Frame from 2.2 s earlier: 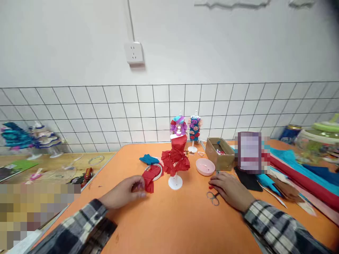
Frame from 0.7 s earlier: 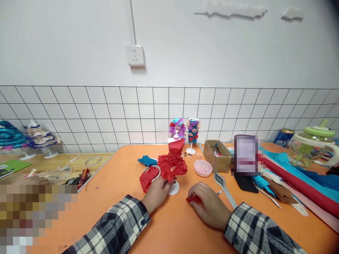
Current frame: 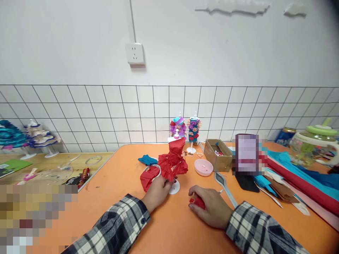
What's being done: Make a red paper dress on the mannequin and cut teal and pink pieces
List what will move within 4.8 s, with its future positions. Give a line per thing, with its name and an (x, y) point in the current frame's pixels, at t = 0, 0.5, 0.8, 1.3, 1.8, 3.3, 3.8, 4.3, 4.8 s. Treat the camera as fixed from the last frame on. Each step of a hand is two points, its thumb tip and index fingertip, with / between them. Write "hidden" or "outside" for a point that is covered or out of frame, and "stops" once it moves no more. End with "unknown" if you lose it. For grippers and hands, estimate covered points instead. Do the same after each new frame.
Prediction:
small red paper ruffle: (197, 202) (193, 204) (188, 201) (185, 176) (181, 176) (174, 173) (175, 171) (178, 170) (175, 173)
left hand: (174, 180)/(177, 180) (176, 181)/(177, 184) (175, 182)/(177, 185) (152, 159)/(153, 155) (178, 156)/(181, 146) (177, 163)/(176, 156) (177, 160)/(176, 152) (179, 160)/(177, 147) (182, 162)/(175, 149)
right hand: (193, 205)/(190, 198) (190, 203)/(186, 198) (186, 196)/(182, 194) (186, 172)/(185, 173) (183, 171)/(184, 173) (183, 176)/(180, 170) (194, 174)/(197, 167) (193, 171)/(191, 169) (186, 171)/(187, 175)

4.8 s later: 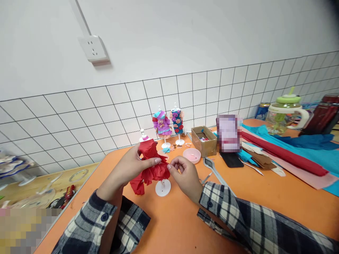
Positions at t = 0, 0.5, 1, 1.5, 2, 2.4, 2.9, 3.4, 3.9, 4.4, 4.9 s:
mannequin with red paper dress: (153, 161) (155, 160) (156, 160) (157, 160) (157, 160) (158, 158) (159, 158) (159, 157) (159, 158) (158, 159) (162, 156)
small metal scissors: hidden (208, 185) hidden hidden hidden hidden hidden hidden hidden hidden (191, 181)
left hand: (161, 158)/(156, 146) (160, 159)/(157, 153) (160, 161)/(158, 151) (158, 162)/(158, 151) (159, 161)/(159, 151) (161, 160)/(160, 147) (163, 158)/(161, 147) (163, 157)/(160, 146) (162, 158)/(161, 148) (159, 155)/(160, 145) (142, 192)/(143, 194)
right hand: (170, 165)/(172, 169) (167, 170)/(167, 168) (169, 167)/(169, 167) (173, 166)/(168, 165) (167, 168)/(167, 170) (162, 168)/(169, 157) (164, 164)/(171, 157) (167, 164)/(171, 157) (170, 171)/(165, 170) (199, 155)/(195, 157) (193, 186)/(192, 188)

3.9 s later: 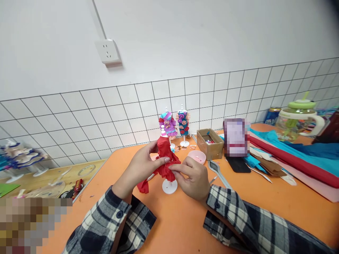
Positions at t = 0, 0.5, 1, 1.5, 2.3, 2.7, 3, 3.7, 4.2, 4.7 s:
white tape roll: hidden hidden (147, 172) (147, 172) (145, 172) (143, 172) (142, 165) (136, 215) (141, 208) (141, 206)
red paper pieces: (143, 186) (143, 186) (143, 186) (143, 186) (141, 184) (139, 183) (145, 181) (145, 178) stops
left hand: (169, 158)/(168, 148) (166, 155)/(167, 145) (149, 189)/(150, 191) (171, 207)/(174, 185) (136, 197)/(142, 191) (131, 191)/(135, 192) (142, 187)/(147, 179) (136, 166)/(143, 160) (131, 165)/(135, 169) (147, 163)/(148, 158)
right hand: (176, 171)/(171, 170) (205, 157)/(201, 159) (198, 188)/(197, 190) (197, 190)/(190, 190) (150, 183)/(148, 181) (151, 174)/(149, 175) (150, 172)/(148, 172) (150, 230)/(150, 232) (154, 217)/(152, 219) (153, 215)/(151, 217)

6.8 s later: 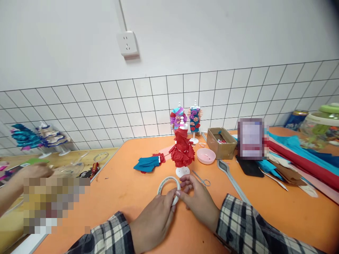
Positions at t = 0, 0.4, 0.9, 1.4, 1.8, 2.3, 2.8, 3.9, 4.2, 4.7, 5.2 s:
white tape roll: (169, 191) (169, 192) (163, 188) (165, 187) (163, 184) (165, 187) (164, 185) (165, 187) (165, 187) (164, 186) (166, 190)
left hand: (175, 207)/(181, 199) (172, 209)/(179, 196) (168, 199)/(168, 202) (169, 193)/(171, 197) (169, 197)/(171, 193) (170, 200)/(172, 195) (169, 199)/(172, 193) (171, 202)/(174, 197) (170, 201)/(173, 197) (170, 200)/(172, 195) (172, 205)/(174, 202)
right hand: (178, 193)/(179, 184) (178, 190)/(180, 188) (182, 187)/(180, 176) (182, 180)/(176, 172) (175, 189)/(171, 177) (191, 168)/(189, 169) (177, 186)/(173, 177) (177, 189)/(177, 185) (179, 186)/(179, 189) (176, 192)/(170, 176) (179, 186)/(178, 187)

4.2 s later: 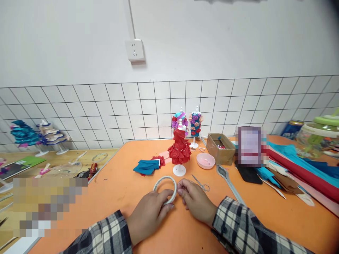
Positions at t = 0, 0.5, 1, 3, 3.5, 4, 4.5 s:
left hand: (170, 205)/(173, 200) (170, 203)/(173, 199) (172, 209)/(174, 205) (167, 193)/(171, 188) (167, 196)/(171, 189) (167, 197)/(169, 201) (160, 191)/(158, 198)
right hand: (180, 189)/(179, 192) (176, 195)/(171, 179) (180, 190)/(179, 190) (246, 177)/(239, 176) (177, 181)/(172, 170) (184, 184)/(181, 185) (203, 177)/(202, 179)

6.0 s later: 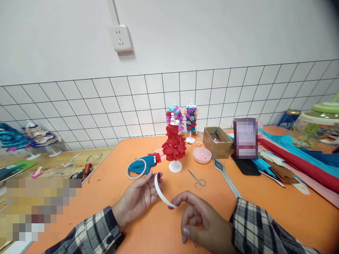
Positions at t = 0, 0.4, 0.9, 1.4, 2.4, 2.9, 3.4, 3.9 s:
white tape strip: (161, 194) (142, 164) (139, 169) (177, 211) (172, 185) (158, 193) (165, 170) (164, 173)
left hand: (152, 172)/(159, 175) (139, 169)/(140, 170) (133, 161)/(134, 158) (178, 189)/(178, 192) (172, 164)/(171, 171) (159, 162)/(166, 165) (164, 173)/(165, 171) (163, 180)/(161, 192)
right hand: (182, 234)/(176, 208) (182, 218)/(174, 192) (192, 185)/(183, 187) (177, 189)/(178, 186) (174, 165)/(173, 169) (167, 174)/(169, 175) (168, 175)/(168, 178) (167, 180)/(167, 184)

